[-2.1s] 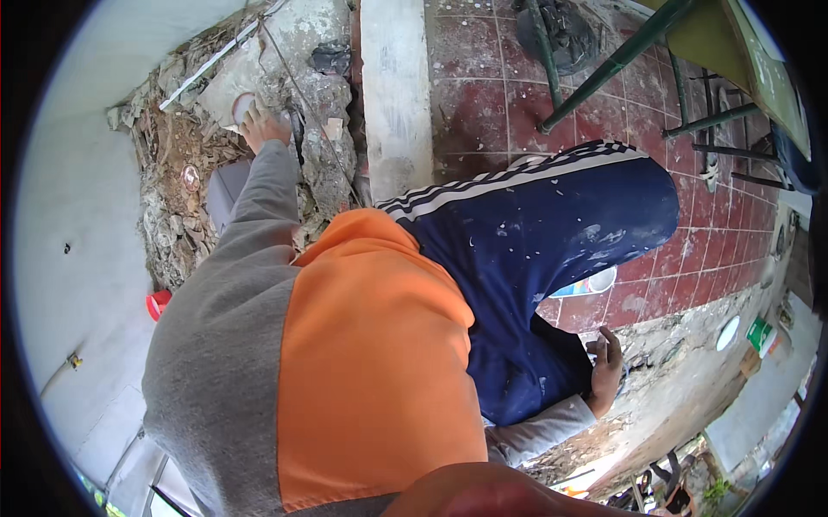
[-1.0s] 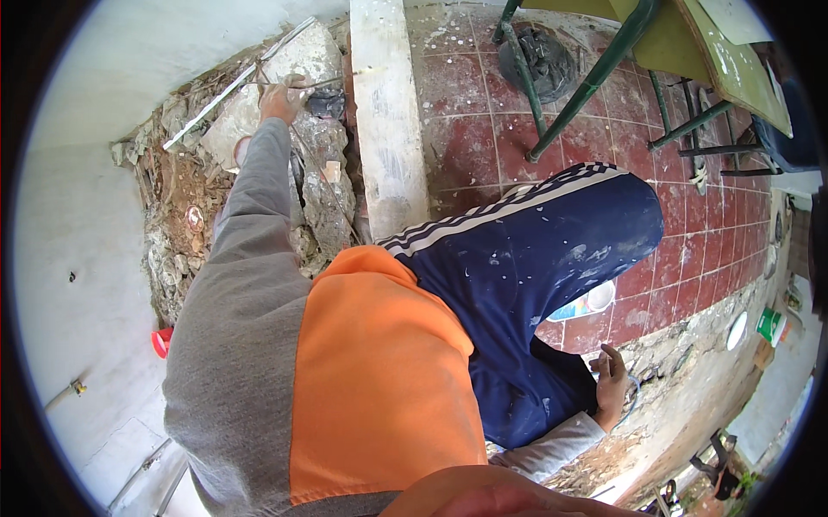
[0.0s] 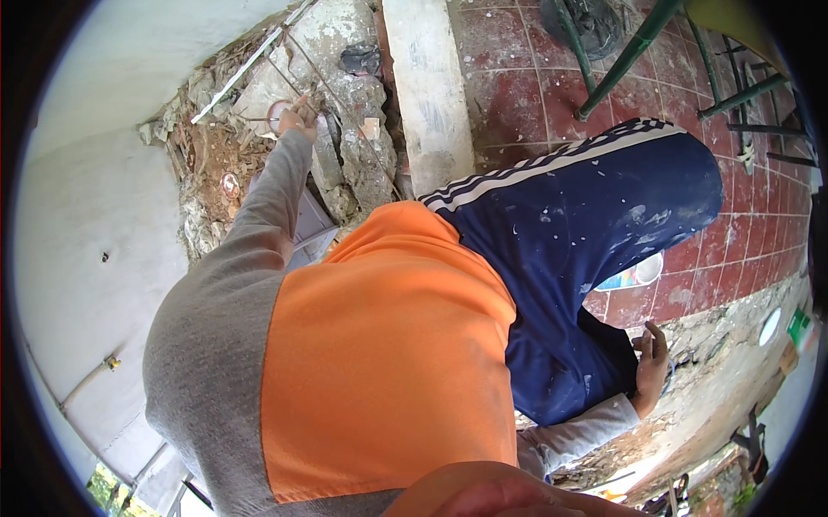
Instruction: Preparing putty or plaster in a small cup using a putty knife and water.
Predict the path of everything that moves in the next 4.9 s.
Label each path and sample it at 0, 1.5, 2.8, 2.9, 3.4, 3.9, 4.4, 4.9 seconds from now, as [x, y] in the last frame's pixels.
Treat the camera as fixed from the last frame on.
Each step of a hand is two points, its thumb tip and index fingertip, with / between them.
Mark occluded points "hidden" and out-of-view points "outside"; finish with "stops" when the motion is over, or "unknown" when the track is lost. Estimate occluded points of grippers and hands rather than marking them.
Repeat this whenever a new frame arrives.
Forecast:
long forked brown twig: [336, 103] [332, 93] [338, 104] [338, 100] [344, 108] [329, 95] [336, 100] outside
left hand: [291, 108]/[305, 96] [390, 106]/[397, 111] [283, 127]/[288, 121] [289, 127]/[294, 122] [357, 148]/[329, 126] [394, 176]/[378, 176] [374, 135]/[376, 142] outside

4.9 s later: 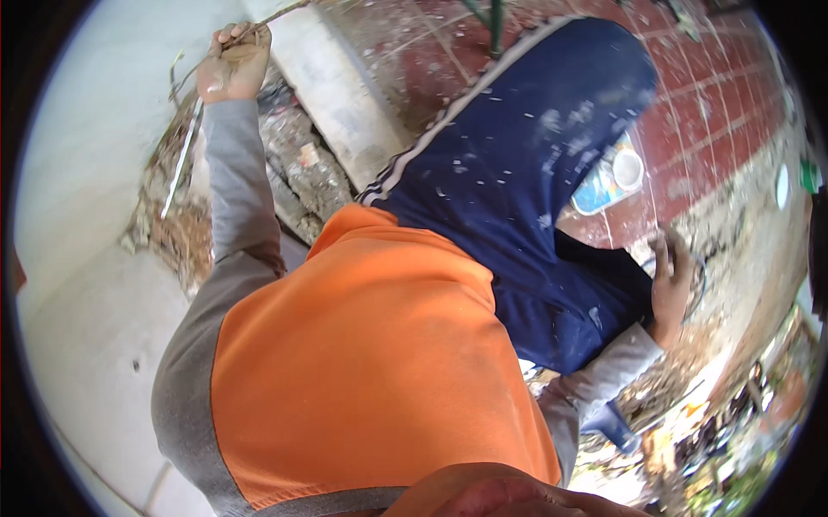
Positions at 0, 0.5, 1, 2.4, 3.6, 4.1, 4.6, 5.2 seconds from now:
long forked brown twig: [239, 35] [521, 15] [739, 239] [764, 385] hidden hidden hidden hidden
left hand: [213, 40]/[213, 37] [676, 21]/[701, 43] [728, 283]/[730, 249] [769, 359]/[768, 361] unknown
right hand: [661, 240]/[662, 225] [753, 248]/[779, 242] [750, 251]/[759, 259] [752, 405]/[751, 402] [716, 428]/[717, 405] [614, 405]/[623, 412] [535, 282]/[537, 284] [532, 277]/[532, 281]

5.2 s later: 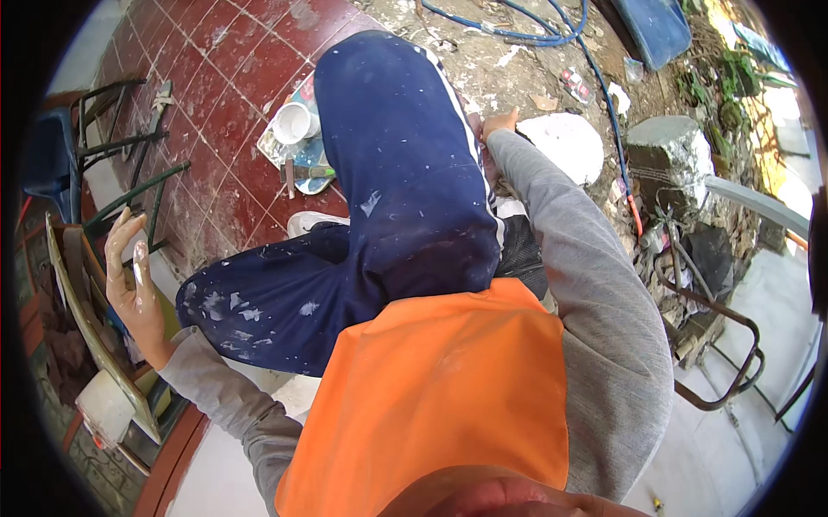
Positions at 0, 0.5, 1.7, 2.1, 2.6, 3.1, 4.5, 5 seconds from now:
thin stirring stick: hidden [524, 102] [581, 73] [599, 57] [560, 29] outside [105, 224] [103, 204]
small white cup of putty: [294, 123] [294, 123] [294, 123] [294, 123] [304, 119] [265, 113] [121, 244] [115, 237]
left hand: [144, 242]/[140, 216] [161, 254]/[157, 232] [188, 191]/[187, 171] [274, 123]/[273, 131] [305, 134]/[306, 138] [260, 102]/[267, 113] [153, 226]/[156, 222] [149, 227]/[153, 222]
right hand: [483, 132]/[491, 126] [528, 66]/[531, 60] [595, 66]/[595, 63] [607, 45]/[605, 38] [590, 24]/[585, 19] outside [105, 223]/[101, 218] [105, 202]/[97, 200]

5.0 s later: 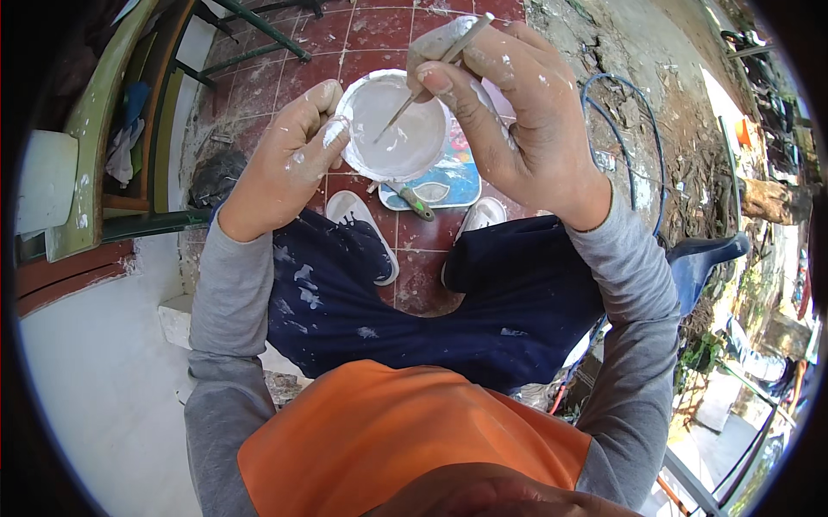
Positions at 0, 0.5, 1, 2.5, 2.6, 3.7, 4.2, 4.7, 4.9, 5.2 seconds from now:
thin stirring stick: [431, 80] hidden hidden [442, 83] [446, 82] [371, 83] [388, 65] hidden hidden hidden
small white cup of putty: [393, 125] [428, 146] [396, 129] [384, 134] [386, 133] [369, 151] [374, 142] [399, 153] [412, 146] [418, 149]
left hand: [349, 126]/[353, 126] [338, 132]/[355, 104] [323, 129]/[322, 91] [357, 128]/[348, 128] [357, 129]/[349, 129] [301, 121]/[305, 90] [302, 119]/[305, 90] [316, 129]/[316, 92] [334, 140]/[329, 95] [341, 148]/[336, 98]
right hand: [433, 84]/[435, 65] [412, 109]/[428, 95] [403, 130]/[425, 108] [436, 88]/[435, 72] [434, 93]/[432, 75] [383, 125]/[403, 94] [382, 124]/[411, 97] [390, 140]/[412, 114] [410, 127]/[433, 105] [411, 120]/[435, 101]

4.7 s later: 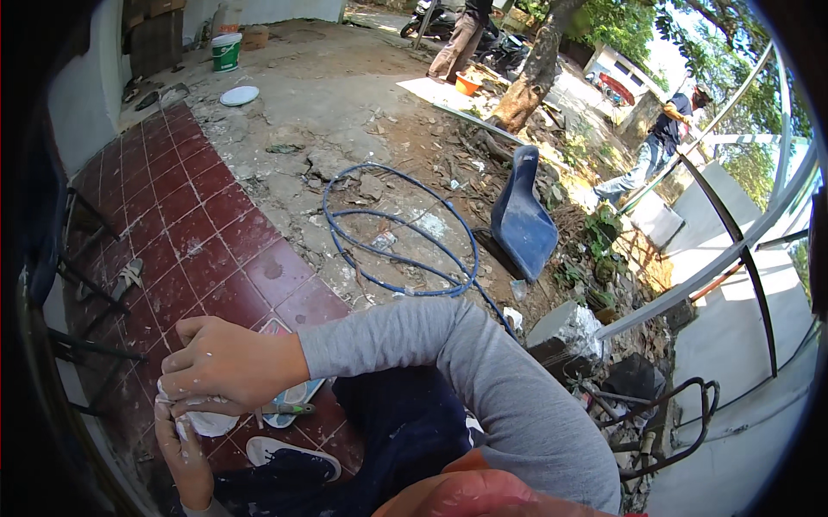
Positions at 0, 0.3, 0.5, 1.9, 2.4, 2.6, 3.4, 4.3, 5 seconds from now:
left hand: [177, 420]/[160, 396] [190, 420]/[166, 394] [196, 423]/[170, 394] [193, 421]/[185, 412] [197, 419]/[192, 412] [197, 420]/[190, 409] [191, 420]/[172, 394] stops
right hand: [189, 412]/[185, 393] [191, 399]/[188, 381] [190, 394]/[188, 378] [192, 394]/[190, 383] [192, 398]/[188, 386] [198, 413]/[195, 397] [194, 405]/[194, 390] [201, 418]/[198, 403] [191, 397]/[192, 385]

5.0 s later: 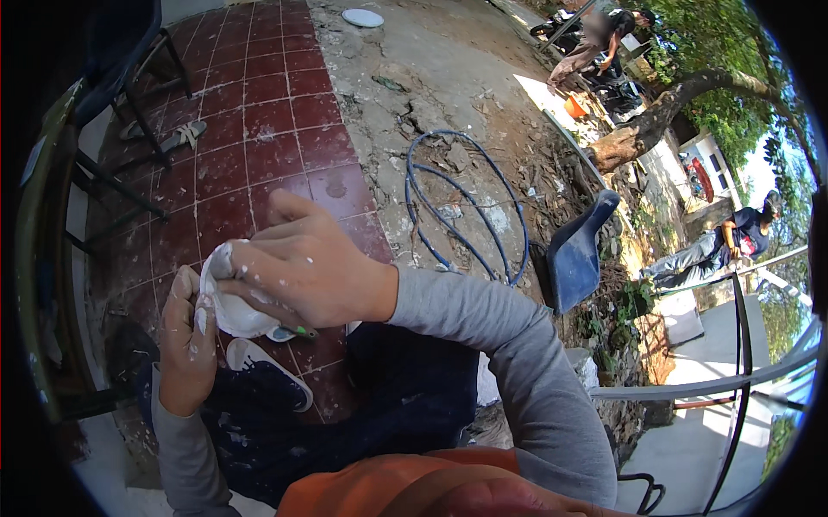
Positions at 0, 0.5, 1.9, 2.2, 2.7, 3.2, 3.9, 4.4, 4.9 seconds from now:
thin stirring stick: hidden [262, 254] [229, 245] [202, 256] [222, 256] [220, 228] [205, 217] [195, 209] [179, 237]
small white cup of putty: [242, 292] [231, 278] [249, 280] [238, 273] [225, 266] [232, 265] [192, 287] [215, 291] [204, 302]
left hand: [201, 302]/[191, 266] [200, 290]/[201, 293] [214, 287]/[215, 289] [203, 281]/[204, 283] [194, 279]/[195, 283] [195, 277]/[198, 285] [159, 283]/[155, 260] [182, 291]/[176, 261] [180, 287]/[181, 262]
right hand: [235, 283]/[245, 269] [247, 252]/[235, 243] [238, 237]/[234, 227] [212, 237]/[204, 235] [220, 220]/[222, 223] [225, 208]/[221, 209] [207, 253]/[213, 234] [205, 256]/[215, 229] [206, 273]/[215, 249]

